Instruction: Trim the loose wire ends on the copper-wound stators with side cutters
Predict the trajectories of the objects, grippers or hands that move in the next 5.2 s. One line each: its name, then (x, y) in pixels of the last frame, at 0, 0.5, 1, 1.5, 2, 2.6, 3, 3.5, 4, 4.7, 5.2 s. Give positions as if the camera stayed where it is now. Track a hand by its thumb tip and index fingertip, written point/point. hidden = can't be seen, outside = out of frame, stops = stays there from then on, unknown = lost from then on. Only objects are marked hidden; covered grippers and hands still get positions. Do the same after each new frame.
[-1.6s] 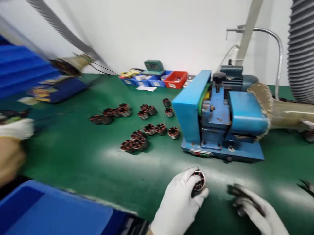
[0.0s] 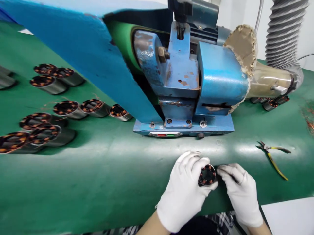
copper-wound stator: (208, 176) (214, 177) (212, 179) (214, 180) (211, 177) (209, 173) (220, 185) (225, 187) (215, 184) (209, 176) (219, 172)
left hand: (213, 183)/(209, 165) (234, 226)/(220, 156) (215, 188)/(223, 162) (219, 183)/(223, 175) (216, 177)/(221, 181) (212, 186)/(214, 161) (224, 195)/(233, 179) (221, 191)/(239, 170) (221, 194)/(234, 176) (212, 184)/(217, 168) (219, 180)/(225, 171)
right hand: (223, 170)/(218, 172) (223, 187)/(216, 167) (220, 182)/(215, 188) (229, 176)/(219, 177) (253, 165)/(251, 165) (227, 173)/(215, 170) (233, 178)/(230, 188) (238, 176)/(242, 195) (231, 174)/(230, 181) (227, 174)/(218, 177) (264, 154)/(272, 142)

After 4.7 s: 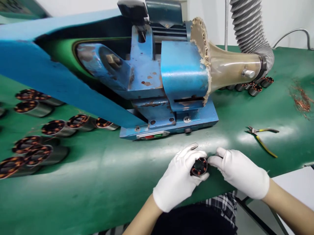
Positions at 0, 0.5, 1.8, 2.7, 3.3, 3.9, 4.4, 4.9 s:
yellow-handled side cutters: (258, 135) (258, 135) (230, 179) (305, 112) (261, 142) stops
copper-wound stator: (199, 167) (208, 162) (220, 182) (209, 173) (201, 166) (218, 176) hidden hidden
left hand: (204, 174)/(206, 159) (209, 169)/(214, 160) (212, 174)/(217, 175) unknown
right hand: (216, 163)/(210, 166) (254, 138)/(261, 126) (222, 187)/(217, 187) (293, 114)/(291, 109) (238, 154)/(238, 140) (253, 155)/(246, 158) (259, 147)/(251, 147) (257, 146)/(248, 141)

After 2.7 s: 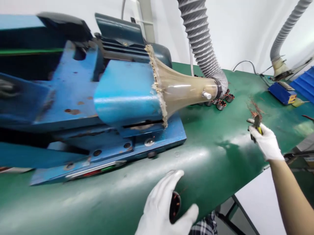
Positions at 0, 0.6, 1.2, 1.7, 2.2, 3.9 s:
yellow-handled side cutters: (257, 126) (222, 164) (222, 164) (222, 164) (222, 164) (221, 188)
copper-wound stator: (177, 208) (166, 202) (182, 215) hidden hidden outside
right hand: (251, 127)/(250, 122) (210, 173)/(210, 158) (214, 182)/(209, 184) (217, 173)/(212, 173) (214, 174)/(208, 167) (209, 193)/(208, 196)

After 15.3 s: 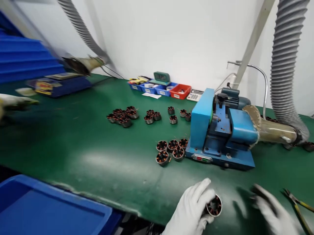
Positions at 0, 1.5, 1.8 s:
left hand: (201, 215)/(211, 196) (225, 218)/(223, 189) (222, 212)/(223, 197)

